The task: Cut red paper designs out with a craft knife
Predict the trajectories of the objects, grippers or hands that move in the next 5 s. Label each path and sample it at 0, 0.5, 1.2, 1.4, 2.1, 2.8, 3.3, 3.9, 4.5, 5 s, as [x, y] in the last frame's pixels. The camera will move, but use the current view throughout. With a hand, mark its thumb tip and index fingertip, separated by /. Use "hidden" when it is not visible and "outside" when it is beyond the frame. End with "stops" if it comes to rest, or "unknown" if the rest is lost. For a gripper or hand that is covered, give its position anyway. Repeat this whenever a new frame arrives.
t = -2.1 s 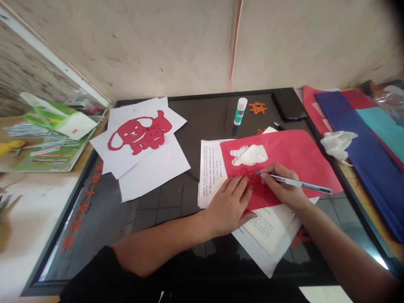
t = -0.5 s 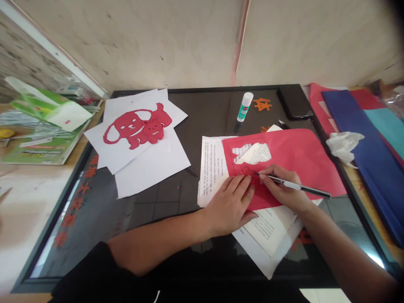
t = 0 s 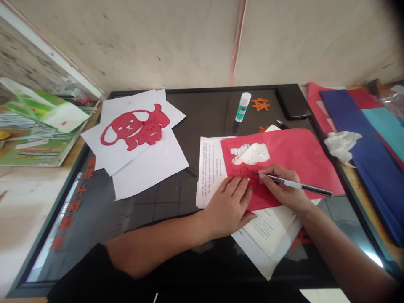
pen-style craft knife: [294, 184] [291, 184] [292, 188] [299, 184] [291, 186] [293, 180] [291, 184] [288, 195] [293, 187] [316, 180]
left hand: [259, 217]/[251, 188] [258, 217]/[251, 188] [258, 216]/[252, 188] [258, 216]/[252, 188] [257, 216]/[251, 188] [257, 216]/[252, 189] [257, 216]/[251, 189] [258, 216]/[252, 187] [258, 216]/[252, 188] [250, 207]/[257, 191]
right hand: [261, 175]/[260, 177] [260, 175]/[259, 176] [261, 176]/[261, 180] [263, 174]/[264, 177] [260, 175]/[261, 177] [260, 175]/[260, 176] [261, 176]/[259, 178] [260, 180]/[257, 182] [261, 177]/[259, 177] [284, 169]/[275, 166]

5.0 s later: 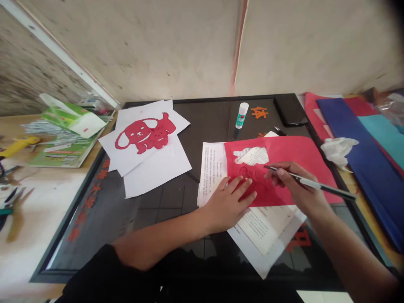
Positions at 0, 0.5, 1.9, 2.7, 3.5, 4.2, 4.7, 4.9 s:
pen-style craft knife: [308, 182] [309, 264] [271, 156] [269, 160] [271, 162] [271, 159] [274, 156] [274, 158]
red paper sheet with cut-out design: [278, 164] [279, 194] [267, 207] stops
cream printed backing booklet: [266, 227] [290, 153] [301, 164] stops
left hand: [248, 208]/[256, 193] [242, 217]/[248, 201] [247, 202]/[244, 182] [247, 201]/[243, 182] [246, 201]/[243, 182] [246, 201]/[243, 182] [246, 201]/[243, 183] [243, 194]/[239, 182]
right hand: [279, 171]/[271, 169] [296, 235]/[279, 219] [249, 160]/[252, 166] [245, 164]/[248, 168] [248, 165]/[251, 168] [247, 165]/[249, 167] [250, 161]/[252, 165] [250, 162]/[253, 166]

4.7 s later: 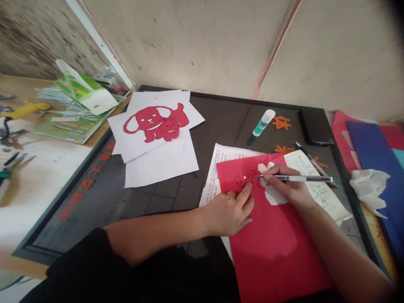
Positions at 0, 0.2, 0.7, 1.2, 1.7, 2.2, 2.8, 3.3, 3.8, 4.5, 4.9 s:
left hand: [252, 219]/[251, 197] [250, 211]/[247, 195] [246, 192]/[245, 184] [247, 193]/[247, 183] [248, 186]/[249, 182] [250, 180]/[249, 182] [249, 176]/[249, 178] [246, 197]/[246, 186] stops

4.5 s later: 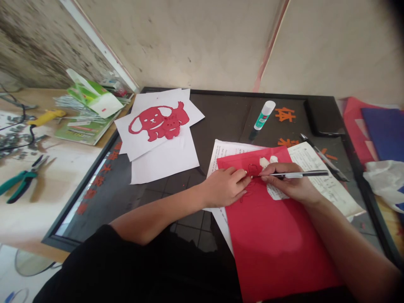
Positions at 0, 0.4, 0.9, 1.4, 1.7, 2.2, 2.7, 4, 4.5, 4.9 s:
pen-style craft knife: [292, 175] [293, 173] [303, 167] [346, 194] [289, 215] [278, 218] [276, 218] outside [338, 285] [320, 243]
red paper sheet with cut-out design: [275, 224] [276, 225] [277, 223] [270, 195] [268, 195] [266, 191] [264, 191] [272, 204] stops
cream printed backing booklet: [328, 187] [328, 187] [328, 187] [268, 238] [339, 208] stops
left hand: [248, 192]/[248, 178] [246, 190]/[249, 180] [245, 190]/[246, 176] [249, 232]/[243, 200] [218, 205]/[230, 196] [222, 206]/[232, 198] [224, 205]/[233, 197] [248, 244]/[263, 231] [248, 239]/[255, 226] [248, 238]/[257, 223]
right hand: [262, 175]/[262, 177] [263, 175]/[262, 176] [270, 166]/[271, 168] [287, 180]/[286, 181] [256, 200]/[257, 197] [248, 202]/[249, 199] [246, 200]/[246, 198] [316, 264]/[299, 235] [295, 245]/[284, 230] [283, 228]/[273, 216]

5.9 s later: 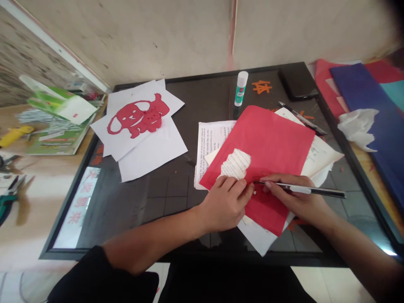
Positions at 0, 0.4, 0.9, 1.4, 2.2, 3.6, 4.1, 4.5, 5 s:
pen-style craft knife: [300, 189] [295, 214] [294, 217] [305, 209] [311, 201] [305, 204] stops
left hand: [245, 203]/[251, 186] [245, 203]/[253, 184] [245, 203]/[252, 184] [243, 188]/[249, 183] [248, 186]/[250, 189] [249, 183]/[251, 187] stops
right hand: [266, 184]/[262, 184] [265, 193]/[261, 191] [267, 194]/[263, 194] [271, 188]/[267, 187] [276, 179]/[272, 182] [270, 186]/[266, 185] stops

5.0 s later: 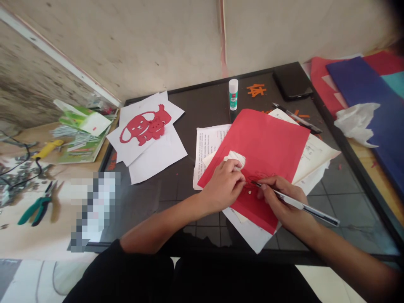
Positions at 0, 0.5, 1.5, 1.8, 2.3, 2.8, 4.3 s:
pen-style craft knife: [295, 203] [296, 204] [296, 205] [291, 204] [298, 200] [291, 202] [318, 215]
left hand: [243, 181]/[243, 186] [244, 183]/[244, 187] [242, 197]/[246, 185] [239, 193]/[241, 179] [243, 185]/[245, 184] [245, 183]/[245, 184] [131, 242]/[134, 231]
right hand: [262, 186]/[258, 185] [262, 186]/[258, 185] [262, 188]/[259, 188] [259, 187]/[256, 186] [263, 182]/[261, 184] [260, 185]/[257, 184] [292, 196]/[275, 185]

